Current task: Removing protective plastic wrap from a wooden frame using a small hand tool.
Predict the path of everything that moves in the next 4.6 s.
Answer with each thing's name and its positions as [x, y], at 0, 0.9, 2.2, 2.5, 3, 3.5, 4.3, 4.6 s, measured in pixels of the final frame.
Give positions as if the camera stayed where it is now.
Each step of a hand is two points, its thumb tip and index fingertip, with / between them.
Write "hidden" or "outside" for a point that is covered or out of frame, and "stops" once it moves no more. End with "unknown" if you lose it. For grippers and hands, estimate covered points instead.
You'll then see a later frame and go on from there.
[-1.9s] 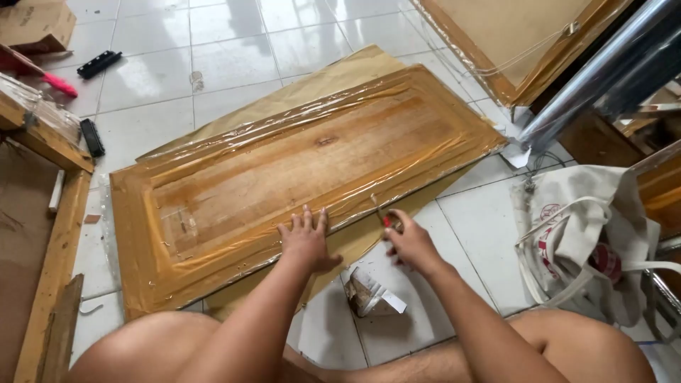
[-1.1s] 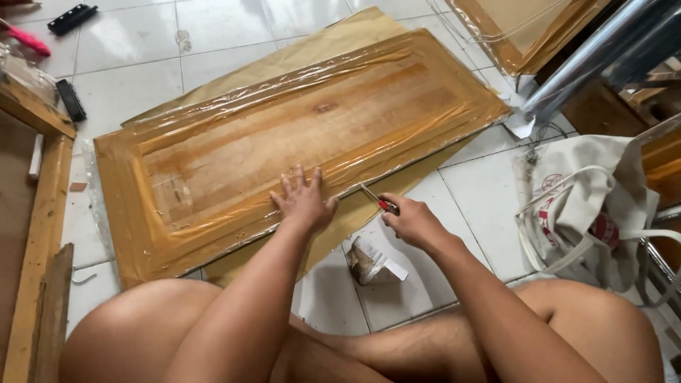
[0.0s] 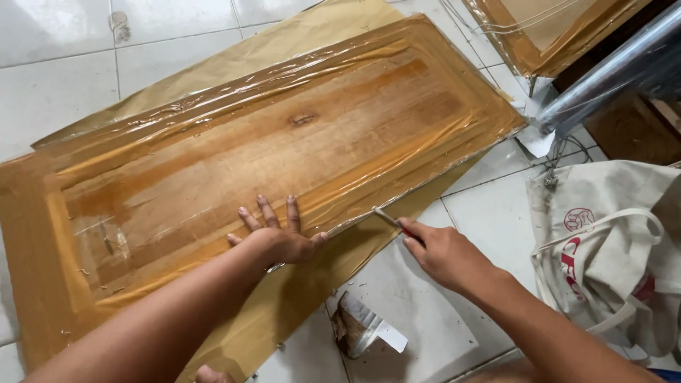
red-collared screwdriver: [404, 229] [403, 222] [403, 226] [408, 222] [404, 220] [407, 221] [408, 197] [382, 227]
left hand: [322, 231]/[288, 201] [361, 205]/[333, 169] [365, 203]/[339, 170] [365, 203]/[339, 169] [363, 202]/[342, 168] [366, 201]/[343, 168] [355, 196]/[340, 169] [323, 221]/[306, 185]
right hand: [408, 241]/[403, 227] [410, 228]/[404, 216] [407, 231]/[397, 225] [416, 226]/[406, 216] [411, 223]/[400, 215] [412, 226]/[401, 213] [397, 200]/[396, 207] [382, 240]/[381, 220]

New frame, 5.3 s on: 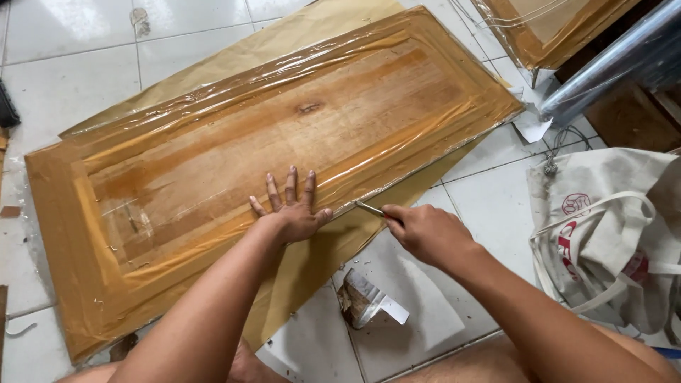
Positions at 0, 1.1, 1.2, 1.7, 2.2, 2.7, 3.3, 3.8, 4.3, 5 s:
red-collared screwdriver: [387, 217] [378, 220] [378, 220] [373, 219] [376, 218] [372, 213] [365, 225] [390, 221] [376, 231] [333, 256]
left hand: [331, 208]/[310, 175] [329, 204]/[308, 174] [328, 204]/[308, 175] [327, 206]/[306, 174] [328, 208]/[306, 176] [325, 199]/[303, 175] [322, 186]/[304, 174] [298, 248]/[319, 230] [305, 216]/[313, 217] [278, 256]/[287, 202]
right hand: [393, 222]/[385, 214] [381, 221]/[380, 233] [375, 221]/[377, 235] [376, 221]/[377, 234] [373, 219]/[387, 229] [372, 217]/[383, 222] [349, 211]/[364, 234] [375, 234]/[379, 221] [372, 246]/[372, 230] [338, 268]/[326, 247]

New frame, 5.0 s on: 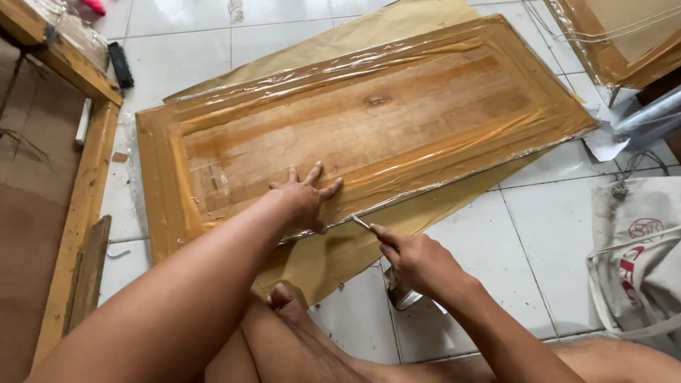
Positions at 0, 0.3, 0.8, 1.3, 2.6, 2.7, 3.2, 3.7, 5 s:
red-collared screwdriver: [381, 237] [367, 236] [369, 237] [359, 235] [376, 233] [376, 233] [383, 239] [372, 221] [364, 243]
left hand: [326, 232]/[339, 184] [328, 233]/[342, 183] [327, 232]/[341, 180] [323, 231]/[339, 183] [311, 231]/[320, 221] [308, 243]/[313, 224] [254, 275]/[247, 260] [202, 221]/[172, 226] [278, 277]/[292, 231]
right hand: [385, 249]/[374, 229] [374, 256]/[362, 228] [374, 254]/[367, 232] [362, 252]/[360, 233] [375, 234]/[375, 229] [371, 234]/[375, 226] [379, 247]/[380, 241] [371, 238]/[371, 220] [358, 251]/[366, 238]

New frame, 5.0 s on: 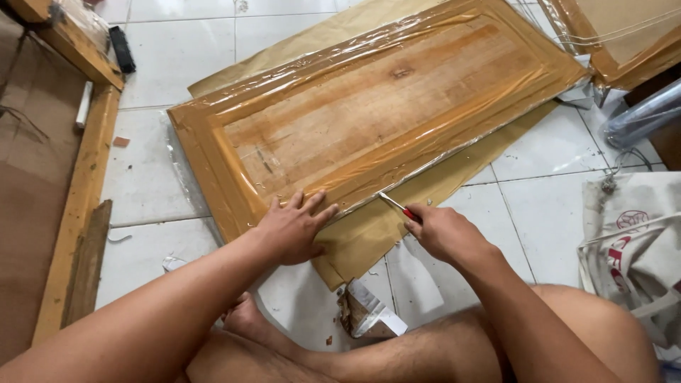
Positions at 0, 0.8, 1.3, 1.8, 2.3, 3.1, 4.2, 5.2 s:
red-collared screwdriver: [410, 215] [399, 221] [400, 218] [402, 213] [388, 209] [365, 218] [365, 235] [400, 201]
left hand: [326, 249]/[335, 206] [335, 252]/[341, 206] [339, 249]/[340, 201] [326, 239]/[336, 202] [288, 249]/[312, 212] [283, 249]/[313, 220] [281, 245]/[316, 216] [272, 191]/[270, 176]
right hand: [408, 222]/[409, 212] [394, 228]/[399, 223] [391, 220]/[392, 233] [394, 222]/[404, 222] [391, 213]/[397, 236] [373, 228]/[363, 221] [366, 234]/[361, 235] [389, 187]/[388, 185]

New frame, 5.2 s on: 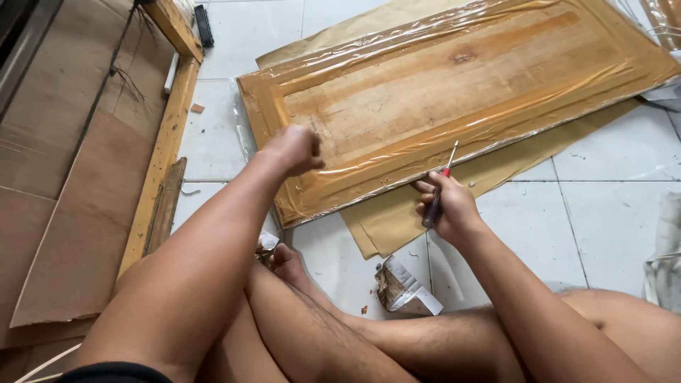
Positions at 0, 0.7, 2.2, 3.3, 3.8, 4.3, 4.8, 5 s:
red-collared screwdriver: [443, 183] [444, 178] [376, 265] stops
left hand: [321, 171]/[321, 157] [331, 213]/[340, 168] [272, 202]/[294, 177] [279, 219]/[301, 198] [279, 215]/[305, 191] [327, 220]/[363, 195] [325, 215]/[340, 209] [328, 218]/[354, 191]
right hand: [434, 173]/[433, 173] [432, 191]/[436, 179] [342, 221]/[340, 211] [339, 211]/[339, 206] [342, 222]/[346, 219] [396, 204]/[398, 199] [401, 190]/[403, 185] [383, 205]/[383, 192]

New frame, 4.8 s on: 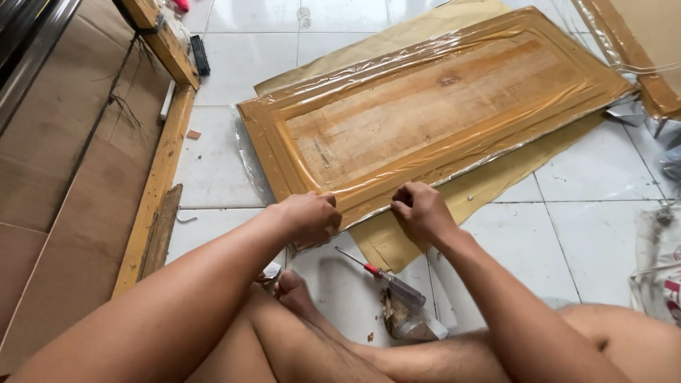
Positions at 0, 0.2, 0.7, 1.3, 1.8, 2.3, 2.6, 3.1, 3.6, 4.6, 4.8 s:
red-collared screwdriver: [380, 274] [380, 274] [375, 271] [404, 248] [405, 244] [401, 240] [396, 237] [399, 219] [378, 248] stops
left hand: [322, 236]/[335, 230] [326, 238]/[350, 211] [325, 242]/[350, 221] [321, 244]/[348, 218] [325, 245]/[348, 220] [315, 248]/[346, 221] [312, 248]/[345, 220] [313, 254]/[346, 221] [316, 253]/[340, 236] [312, 255]/[344, 233] [308, 254]/[341, 231]
right hand: [393, 209]/[395, 204] [378, 223]/[377, 212] [379, 282]/[387, 264] [404, 249]/[403, 238] [406, 248]/[402, 238] [398, 247]/[397, 235] [394, 244]/[394, 232] [403, 207]/[393, 224] [381, 254]/[378, 241] stops

